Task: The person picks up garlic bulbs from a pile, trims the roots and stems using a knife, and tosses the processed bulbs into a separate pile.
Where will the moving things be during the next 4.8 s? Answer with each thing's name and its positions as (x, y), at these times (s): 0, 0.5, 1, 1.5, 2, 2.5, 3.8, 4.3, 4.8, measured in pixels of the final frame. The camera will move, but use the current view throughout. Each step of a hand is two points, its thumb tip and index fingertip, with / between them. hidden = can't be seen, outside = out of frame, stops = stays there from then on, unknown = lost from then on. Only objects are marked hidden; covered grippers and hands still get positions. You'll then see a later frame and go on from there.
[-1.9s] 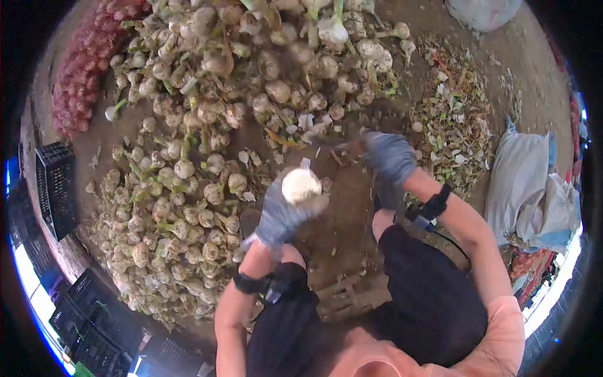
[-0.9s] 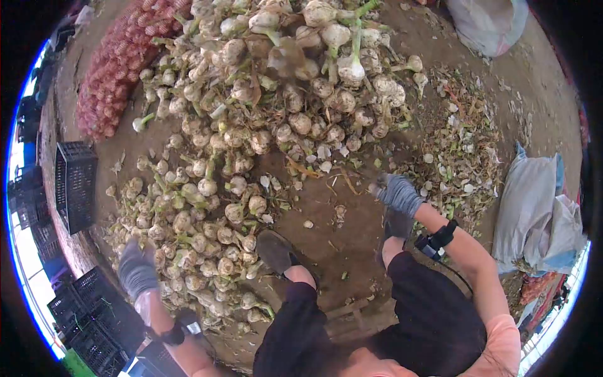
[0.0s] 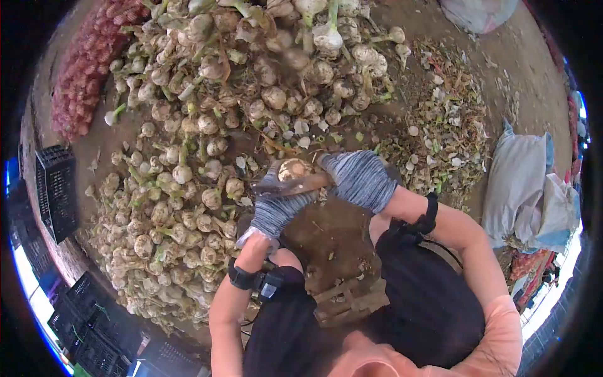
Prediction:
knife: (297, 185) (344, 160) (354, 154) (340, 159) (288, 181) (314, 180) (329, 157) (332, 160) (287, 189)
garlic bulb: (294, 172) (305, 191) hidden hidden hidden hidden hidden hidden hidden
garlic bulb: (208, 124) (208, 124) (208, 124) (238, 147) (272, 172) (296, 180) hidden hidden hidden
garlic bulb: (217, 146) (217, 146) (217, 146) (217, 146) (217, 146) (217, 146) (217, 146) (252, 162) (285, 177)
left hand: (310, 181)/(295, 160) (327, 197)/(313, 177) (189, 227)/(174, 228) (219, 130)/(203, 128) (297, 192)/(278, 165) (317, 189)/(309, 174) (160, 229)/(146, 214) (240, 170)/(229, 144) (301, 188)/(285, 165)
right hand: (330, 174)/(331, 167) (353, 167)/(360, 156) (363, 162)/(371, 157) (348, 169)/(354, 163) (320, 183)/(320, 164) (343, 174)/(345, 161) (342, 172)/(349, 166) (333, 170)/(342, 165) (320, 182)/(320, 171)

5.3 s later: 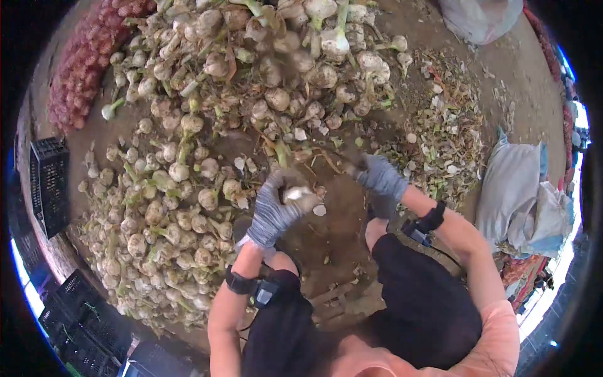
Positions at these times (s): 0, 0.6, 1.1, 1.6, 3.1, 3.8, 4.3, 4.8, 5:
knife: (337, 157) (334, 156) (326, 164) (323, 162) (316, 152) (333, 144) (328, 160) (334, 164) (284, 183)
garlic bulb: (201, 153) (201, 153) (207, 158) (215, 163) (271, 180) (259, 197) hidden hidden hidden
large garlic bulb: (191, 123) (191, 123) (191, 123) (191, 123) (191, 123) (191, 123) (177, 124) (208, 157) (264, 174)
left hand: (314, 195)/(299, 177) (165, 221)/(159, 220) (195, 155)/(202, 144) (231, 168)/(217, 152) (253, 155)/(254, 183) (268, 202)/(260, 198) (184, 142)/(184, 126) (229, 161)/(210, 145) (289, 196)/(275, 171)
right hand: (349, 173)/(352, 159) (346, 174)/(351, 169) (338, 180)/(343, 174) (334, 178)/(338, 172) (321, 173)/(317, 164) (342, 164)/(347, 153) (338, 179)/(343, 171) (329, 177)/(332, 162) (315, 184)/(313, 166)

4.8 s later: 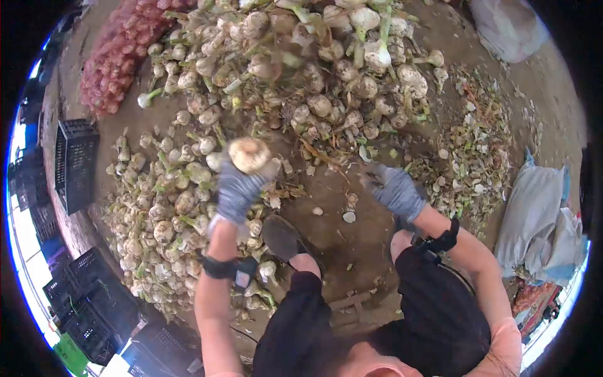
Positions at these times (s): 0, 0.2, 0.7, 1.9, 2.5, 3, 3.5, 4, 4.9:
knife: (369, 173) (321, 187) (383, 162) (379, 169) (379, 174) (381, 171) (386, 167) (381, 163) (411, 157)
large garlic bulb: (249, 155) (303, 177) (324, 198) hidden hidden hidden hidden hidden hidden
small garlic bulbs: hidden hidden hidden hidden hidden (274, 151) (300, 140) (305, 154) hidden
left hand: (270, 161)/(251, 143) (325, 200)/(313, 175) (342, 228)/(330, 190) (223, 216)/(222, 205) (278, 164)/(265, 143) (289, 151)/(271, 131) (289, 134)/(297, 134) (289, 150)/(306, 152) (376, 148)/(377, 127)
right hand: (364, 185)/(368, 171) (352, 191)/(351, 174) (399, 173)/(404, 161) (386, 181)/(390, 173) (381, 187)/(387, 182) (384, 184)/(388, 178) (389, 180)/(392, 173) (388, 180)/(393, 172) (414, 176)/(416, 170)

